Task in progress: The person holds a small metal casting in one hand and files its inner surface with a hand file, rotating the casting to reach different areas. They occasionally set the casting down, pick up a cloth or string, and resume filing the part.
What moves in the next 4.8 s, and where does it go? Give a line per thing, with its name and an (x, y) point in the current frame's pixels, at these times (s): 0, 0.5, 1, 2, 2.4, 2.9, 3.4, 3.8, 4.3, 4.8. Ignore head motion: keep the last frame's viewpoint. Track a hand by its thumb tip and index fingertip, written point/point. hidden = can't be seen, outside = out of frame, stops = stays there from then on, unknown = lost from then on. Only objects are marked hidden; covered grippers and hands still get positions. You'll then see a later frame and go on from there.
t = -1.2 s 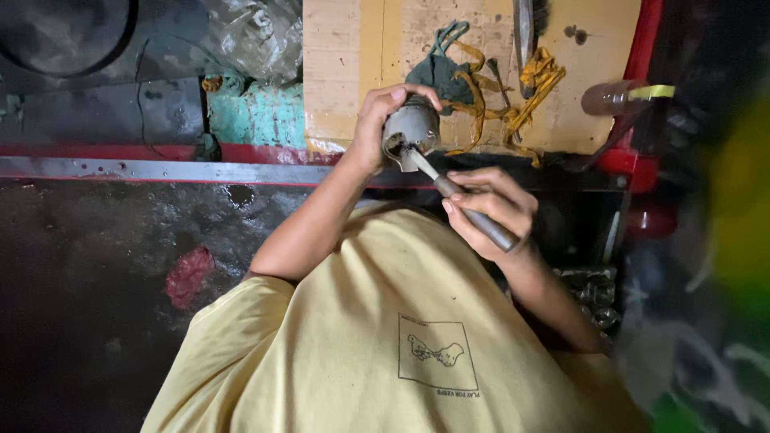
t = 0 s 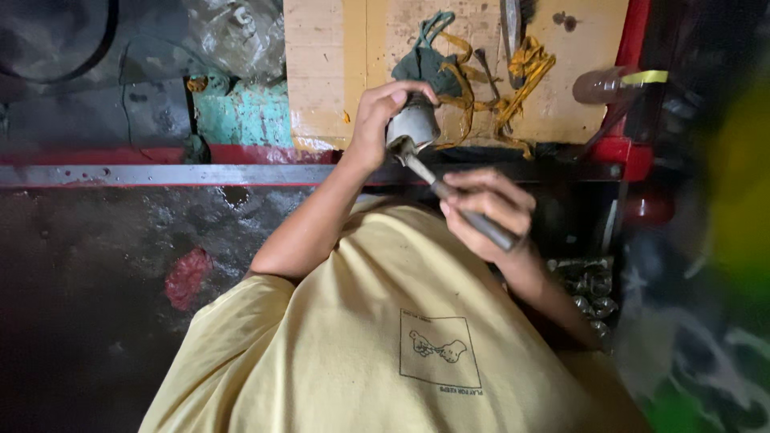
small gray metal piston casting: (411, 127) (400, 127) (412, 135) (423, 144) (421, 140) (418, 138) (412, 134) (408, 127) (410, 131) (402, 128)
hand file with dark handle: (462, 203) (456, 213) (459, 207) (484, 208) (470, 211) (461, 200) (463, 198) (455, 199) (451, 190) (450, 201)
left hand: (399, 95)/(429, 100) (387, 97)/(419, 98) (401, 102)/(431, 110) (419, 111)/(444, 120) (420, 108)/(441, 114) (412, 108)/(434, 114) (407, 102)/(432, 109) (400, 96)/(424, 98) (396, 97)/(421, 101) (393, 99)/(421, 104)
right hand: (444, 199)/(459, 201) (438, 204)/(447, 206) (446, 208)/(457, 208) (464, 210)/(474, 201) (458, 211)/(461, 201) (448, 198)/(459, 192) (448, 190)/(458, 187) (442, 193)/(453, 192) (436, 187)/(448, 187) (436, 193)/(448, 192)

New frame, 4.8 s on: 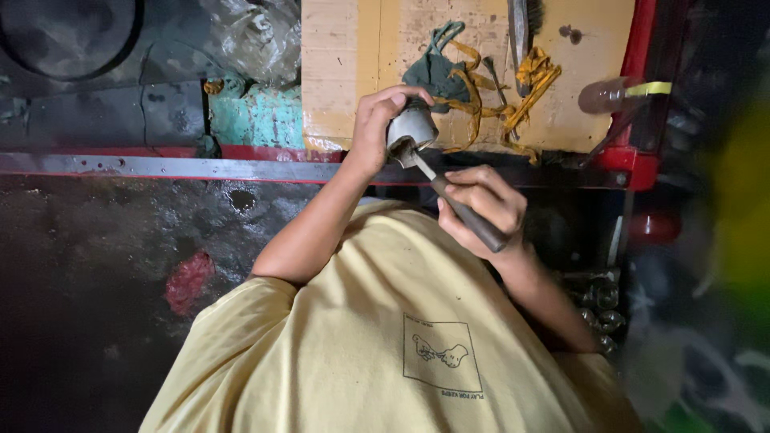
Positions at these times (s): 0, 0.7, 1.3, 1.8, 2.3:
small gray metal piston casting: (410, 130) (415, 128) (410, 122) (393, 120) (384, 119)
hand file with dark handle: (456, 200) (454, 186) (453, 189) (444, 195) (435, 192)
left hand: (403, 101)/(429, 108) (400, 96)/(426, 101) (395, 89)/(420, 94) (381, 86)/(410, 92) (365, 84)/(397, 88)
right hand: (442, 192)/(454, 190) (440, 185)/(454, 184) (438, 186)/(456, 184) (429, 189)/(443, 185) (421, 188)/(433, 185)

